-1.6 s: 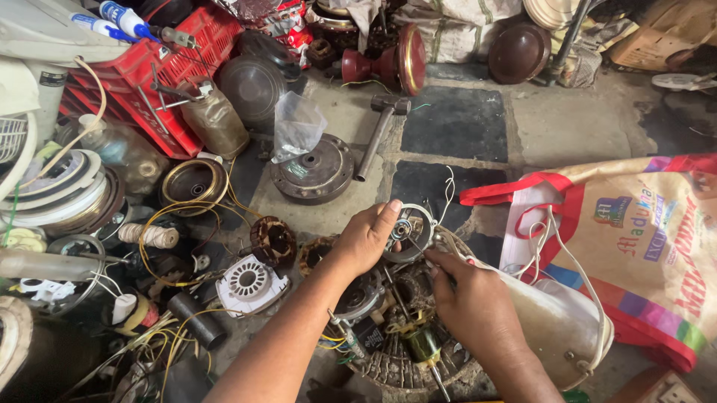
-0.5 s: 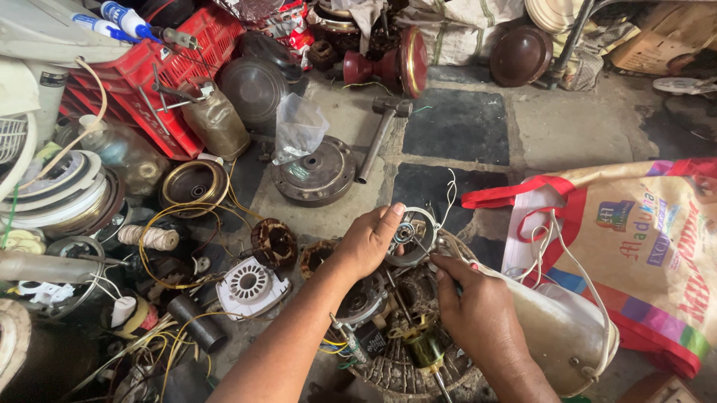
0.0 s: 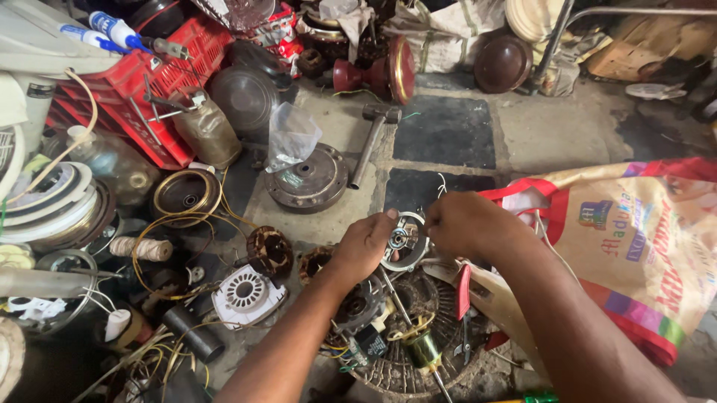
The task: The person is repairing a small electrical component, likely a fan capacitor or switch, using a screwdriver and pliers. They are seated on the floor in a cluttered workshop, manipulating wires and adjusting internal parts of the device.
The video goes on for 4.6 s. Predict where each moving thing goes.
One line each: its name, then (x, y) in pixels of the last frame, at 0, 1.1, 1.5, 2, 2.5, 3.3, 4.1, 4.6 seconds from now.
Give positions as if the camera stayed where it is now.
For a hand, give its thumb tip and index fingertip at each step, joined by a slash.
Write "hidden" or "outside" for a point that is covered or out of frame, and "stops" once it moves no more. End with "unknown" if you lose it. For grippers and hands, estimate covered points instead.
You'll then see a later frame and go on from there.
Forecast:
small thin screwdriver: hidden (425, 258) (423, 257) (431, 260) (440, 262) (422, 251) (423, 256) (423, 259)
left hand: (394, 210)/(402, 237) (393, 210)/(406, 234) (393, 208)/(404, 234) (394, 208)/(407, 230) (404, 247)/(396, 231) (404, 245)/(398, 226) (415, 247)/(400, 222) (414, 245)/(403, 231)
right hand: (438, 231)/(433, 230) (439, 285)/(437, 264) (436, 285)/(434, 266) (439, 254)/(438, 247) (456, 269)/(454, 257) (441, 271)/(437, 258) (432, 245)/(427, 242) (439, 292)/(432, 264)

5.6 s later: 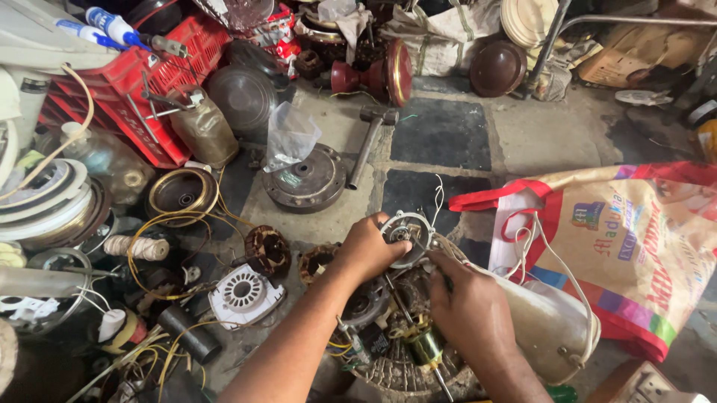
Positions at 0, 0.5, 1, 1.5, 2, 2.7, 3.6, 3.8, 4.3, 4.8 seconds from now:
right hand: (433, 273)/(432, 250) (432, 281)/(429, 258) (438, 262)/(433, 251) (434, 284)/(429, 258) (433, 277)/(427, 257) (430, 259)/(428, 256) (431, 276)/(426, 258) (430, 265)/(422, 252) (437, 274)/(431, 265) (435, 281)/(431, 261)

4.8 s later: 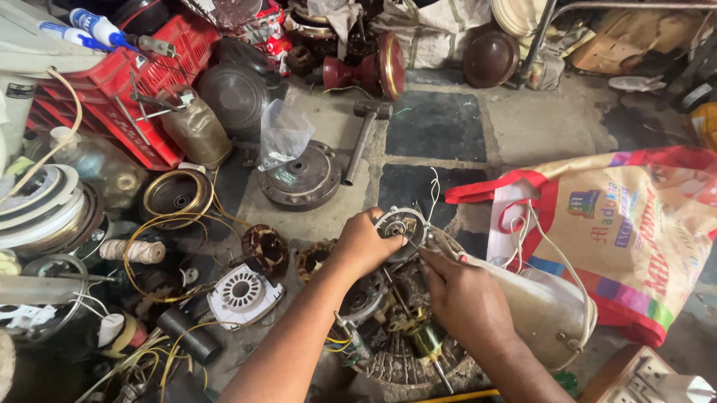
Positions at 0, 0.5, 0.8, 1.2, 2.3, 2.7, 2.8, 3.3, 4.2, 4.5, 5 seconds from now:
left hand: (403, 240)/(393, 224) (402, 239)/(395, 225) (402, 237)/(392, 223) (402, 237)/(390, 220) (406, 234)/(381, 207) (404, 238)/(391, 222) (404, 238)/(390, 220) stops
right hand: (430, 273)/(426, 254) (424, 271)/(423, 268) (430, 279)/(422, 260) (429, 272)/(423, 250) (425, 262)/(422, 257) (430, 273)/(423, 246) (427, 270)/(421, 248) (425, 265)/(419, 248) (432, 267)/(428, 248) (431, 265)/(425, 249) (429, 266)/(425, 255)

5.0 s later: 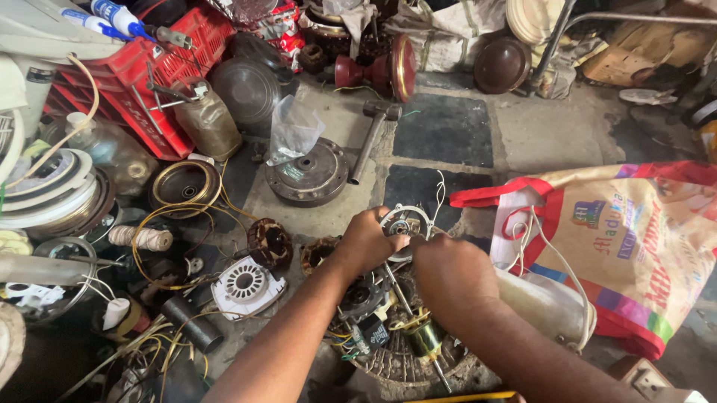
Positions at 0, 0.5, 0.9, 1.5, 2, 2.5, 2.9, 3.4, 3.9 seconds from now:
left hand: (406, 240)/(393, 217) (416, 242)/(406, 231) (406, 240)/(392, 223) stops
right hand: (433, 269)/(429, 257) (446, 270)/(440, 258) (442, 274)/(437, 254) (433, 271)/(431, 250) (432, 271)/(428, 251) (431, 275)/(428, 255) (452, 289)/(442, 257) (441, 276)/(434, 250) (439, 279)/(431, 250)

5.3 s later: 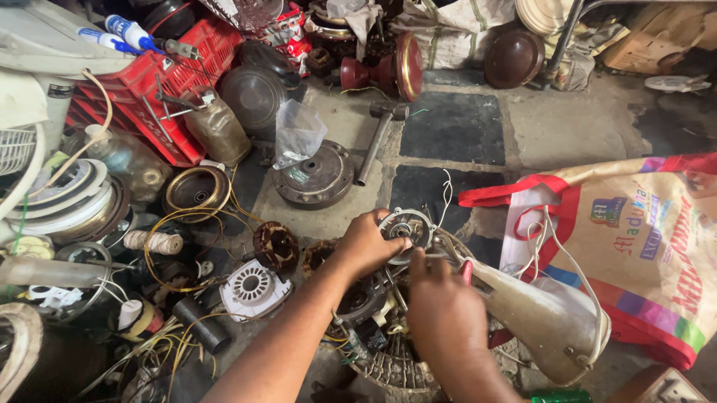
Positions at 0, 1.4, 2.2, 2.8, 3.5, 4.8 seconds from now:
small thin screwdriver: (414, 246) hidden (518, 371) outside outside hidden
red-handled pliers: (466, 272) (466, 272) (466, 272) (466, 272) (466, 272) outside
left hand: (408, 243)/(396, 223) (404, 241)/(399, 228) (317, 250)/(318, 232) outside outside/(385, 386) outside/(455, 390)
right hand: (428, 286)/(424, 248) (428, 274)/(421, 260) outside/(517, 392) outside outside outside/(504, 377)

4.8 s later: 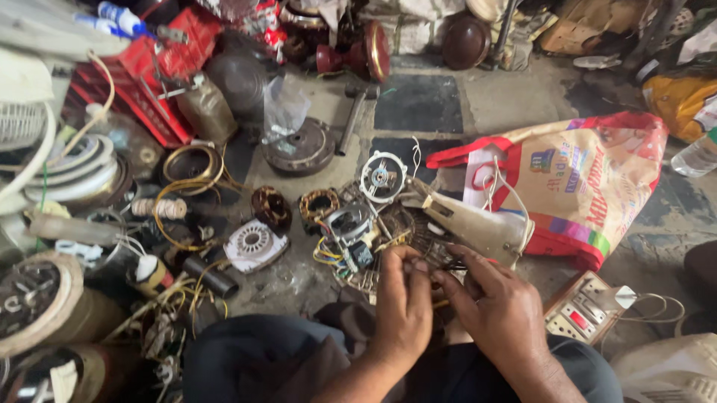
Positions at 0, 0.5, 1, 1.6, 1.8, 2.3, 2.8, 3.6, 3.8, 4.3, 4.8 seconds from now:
red-handled pliers: (450, 269) (427, 281) (431, 206) (424, 211) (424, 216) (422, 220) (424, 229) (405, 224) (458, 240) stops
small dark metal ring: hidden (387, 255) (393, 171) (403, 169) (399, 172) (396, 179) (342, 166) (370, 164) (350, 166) (351, 181) (344, 165)
left hand: (423, 266)/(422, 259) (391, 251)/(394, 249) (388, 178)/(391, 164) (400, 177)/(401, 161) (397, 180)/(404, 158) (392, 185)/(398, 168) (340, 169)/(345, 168) (367, 167)/(367, 161) (350, 168)/(351, 167) (351, 185)/(349, 183) (344, 171)/(342, 170)
right hand: (443, 283)/(457, 249) (422, 315)/(401, 272) (425, 223)/(438, 150) (424, 227)/(430, 156) (424, 232)/(425, 162) (424, 234)/(419, 186) (422, 241)/(436, 194) (416, 216)/(429, 202) (452, 249)/(456, 232) (479, 279)/(468, 279) (482, 279)/(471, 276)

